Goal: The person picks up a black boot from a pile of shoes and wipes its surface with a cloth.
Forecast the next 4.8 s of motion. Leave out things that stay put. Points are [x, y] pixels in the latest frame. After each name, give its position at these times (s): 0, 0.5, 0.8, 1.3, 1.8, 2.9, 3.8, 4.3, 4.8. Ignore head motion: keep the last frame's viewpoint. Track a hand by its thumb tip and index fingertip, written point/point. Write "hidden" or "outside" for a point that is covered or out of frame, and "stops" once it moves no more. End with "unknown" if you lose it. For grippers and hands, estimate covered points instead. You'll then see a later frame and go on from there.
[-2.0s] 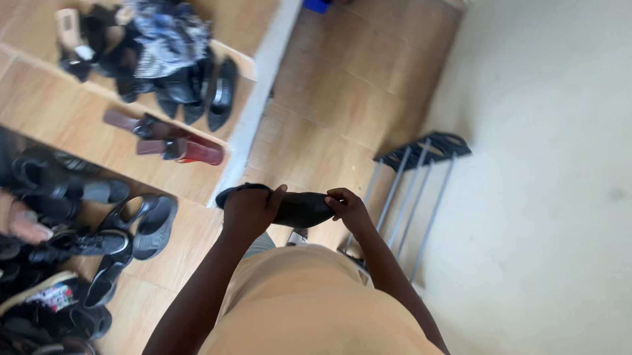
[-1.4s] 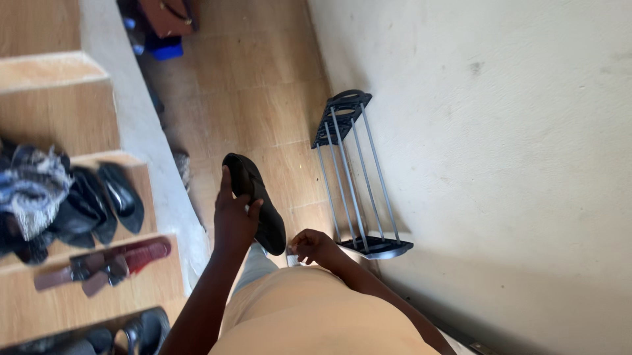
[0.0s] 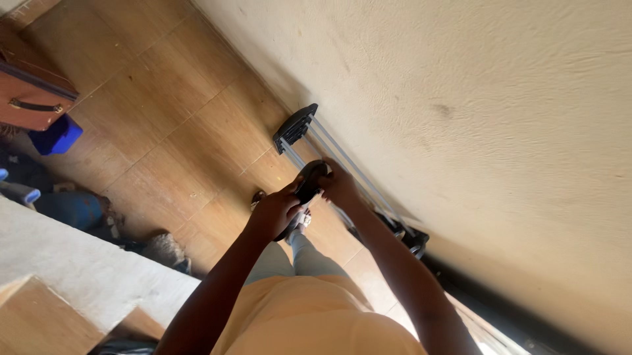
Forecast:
black leather ankle boot: [304, 192] [336, 144] [340, 133] [334, 133] [329, 135] [305, 119] stops
left hand: [300, 210]/[292, 210] [306, 160]/[297, 153] [315, 152]/[309, 150] [306, 152]/[307, 155] [299, 155]/[300, 159] [281, 146]/[280, 149] [274, 123]/[265, 129] [336, 171]/[339, 159] [334, 177]/[337, 177]
right hand: [319, 178]/[324, 156] [365, 139]/[371, 121] [363, 127]/[368, 107] [357, 122]/[361, 105] [350, 120]/[353, 106] [348, 151]/[349, 156] [325, 172]/[328, 172] [342, 169]/[340, 167] [339, 181]/[336, 182]

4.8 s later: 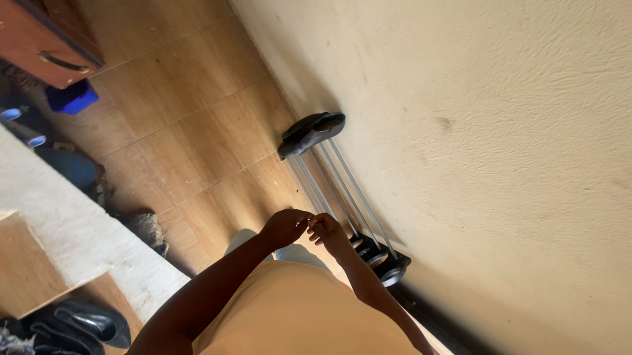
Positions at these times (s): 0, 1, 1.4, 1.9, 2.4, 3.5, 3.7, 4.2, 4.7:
blue and white patterned cloth: [12, 342] [12, 342] [12, 342] [12, 342] [12, 342] [12, 342] outside outside outside
left hand: [307, 222]/[311, 221] outside outside outside outside outside outside outside outside
right hand: [315, 225]/[312, 226] outside outside outside outside outside outside outside outside

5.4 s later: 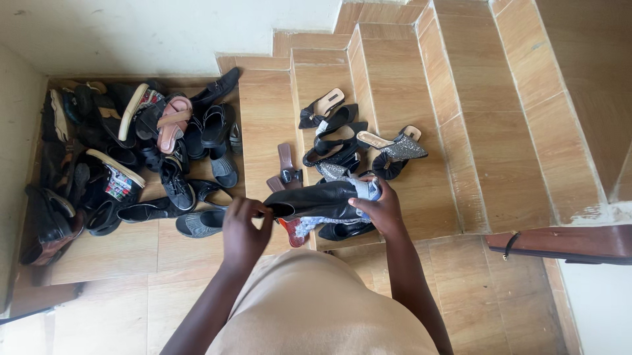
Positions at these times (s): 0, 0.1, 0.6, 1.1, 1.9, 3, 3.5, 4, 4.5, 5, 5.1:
black leather ankle boot with block heel: [314, 200] [317, 200] [324, 200] [329, 202] [313, 195] [301, 200] [291, 210] [285, 211] [302, 213] [311, 205] [306, 219]
blue and white patterned cloth: [359, 195] [363, 193] [378, 199] [390, 197] [387, 181] [360, 189] [339, 192] [340, 187] [346, 201] [352, 185] [331, 178]
left hand: [264, 211]/[257, 208] [284, 213]/[278, 213] [322, 263]/[312, 241] [280, 193]/[316, 202] [315, 240]/[318, 209] [330, 233]/[330, 216] [323, 232]/[331, 215] [316, 232]/[330, 214] [312, 238]/[322, 218] [322, 250]/[323, 222] [291, 221]/[316, 208]
right hand: [350, 203]/[358, 182] [352, 202]/[362, 184] [366, 203]/[379, 192] [371, 200]/[391, 191] [371, 192]/[391, 177] [302, 229]/[324, 201] [302, 226]/[298, 200] [292, 228]/[289, 203] [322, 199]/[328, 174] [335, 192]/[342, 175] [303, 239]/[301, 216]

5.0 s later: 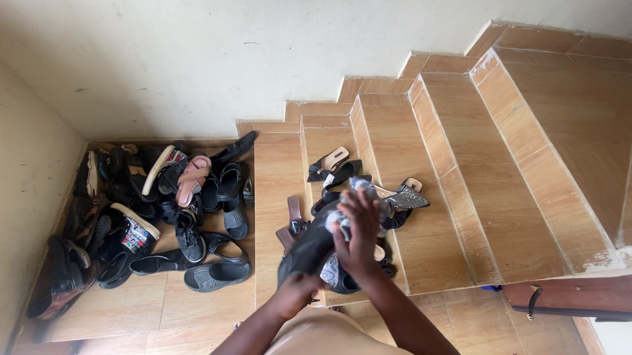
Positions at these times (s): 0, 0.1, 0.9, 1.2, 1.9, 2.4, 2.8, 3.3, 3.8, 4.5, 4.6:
black leather ankle boot with block heel: [314, 245] [309, 258] [306, 265] [311, 255] [329, 244] [319, 221] [316, 229] [315, 231] [316, 220] stops
blue and white patterned cloth: [351, 217] [331, 211] [335, 207] [338, 205] [369, 225] [333, 238] [333, 211] [347, 230] [324, 246] [305, 252] [310, 239]
left hand: [324, 286]/[326, 259] [295, 255]/[318, 243] [255, 240]/[315, 244] [267, 252]/[313, 245] [275, 251]/[323, 243] [249, 239]/[303, 233] [254, 242]/[318, 240] [259, 239]/[311, 233] [252, 239]/[308, 233] [245, 235]/[300, 227] [247, 231]/[304, 225]
right hand: [335, 223]/[341, 208] [305, 268]/[304, 246] [308, 245]/[309, 223] [314, 233]/[317, 214] [385, 197]/[379, 190] [305, 273]/[302, 240] [314, 244]/[325, 212] [367, 194]/[373, 195] [316, 278]/[304, 244] [316, 271]/[296, 249] [321, 263]/[305, 238]

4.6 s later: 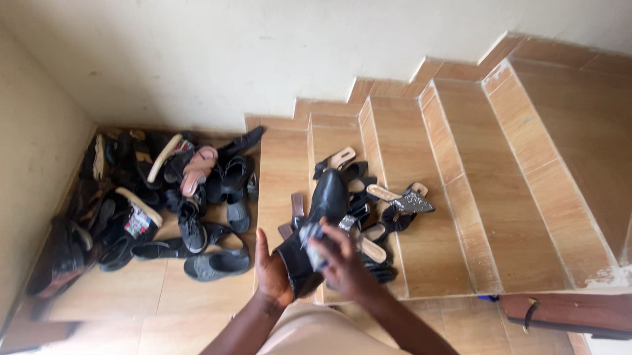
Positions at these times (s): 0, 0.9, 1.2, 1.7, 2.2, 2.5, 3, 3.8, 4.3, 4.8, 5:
black leather ankle boot with block heel: [319, 222] [327, 218] [320, 223] [326, 222] [324, 224] [323, 238] [324, 236] [332, 228] [330, 236] stops
blue and white patterned cloth: [316, 242] [300, 248] [315, 257] [327, 247] [314, 252] [343, 237] [341, 246] [318, 240] [324, 242] [327, 248] [326, 238]
left hand: [255, 229]/[312, 226] [263, 225]/[311, 222] [251, 223]/[314, 222] [254, 222]/[317, 223] [256, 223]/[316, 225] [261, 229]/[319, 233] [276, 233]/[323, 234] [298, 238]/[327, 236] [295, 243]/[328, 244] [293, 246]/[318, 242] [291, 251]/[325, 259]
right hand: [325, 266]/[311, 240] [323, 256]/[298, 243] [329, 266]/[305, 263] [339, 261]/[317, 251] [327, 263]/[307, 249] [356, 236]/[345, 213] [354, 235]/[344, 209] [334, 258]/[316, 232] [337, 254]/[324, 227] stops

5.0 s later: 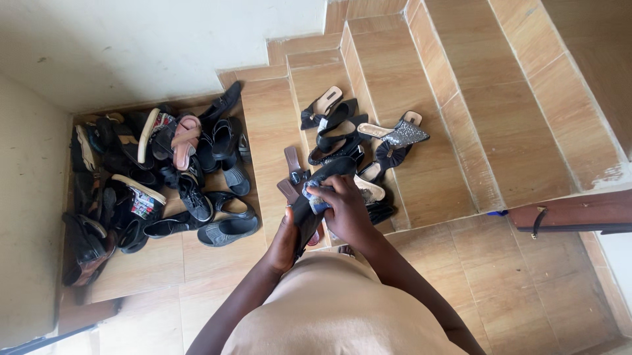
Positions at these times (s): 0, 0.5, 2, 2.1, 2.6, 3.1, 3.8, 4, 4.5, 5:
black leather ankle boot with block heel: [318, 195] [310, 200] [323, 194] [324, 195] [324, 193] [325, 194] [324, 195] [325, 194] [309, 210] [307, 205]
blue and white patterned cloth: [316, 197] [322, 216] [294, 222] [295, 223] [301, 220] [302, 221] [301, 220] [305, 218] [362, 186] [296, 239]
left hand: [283, 215]/[319, 217] [292, 221]/[313, 207] [309, 240]/[321, 223] [313, 237]/[324, 234] [313, 239]/[322, 232] [313, 238]/[322, 238] [312, 238]/[321, 232] [314, 237]/[320, 235] [334, 265]/[324, 206] [341, 269]/[337, 255]
right hand: [331, 208]/[308, 189] [328, 202]/[308, 188] [309, 237]/[290, 224] [309, 235]/[291, 222] [319, 230]/[295, 218] [318, 229]/[295, 217] [317, 229]/[294, 218] [318, 227]/[297, 214] [374, 188]/[363, 162] [309, 236]/[286, 235]

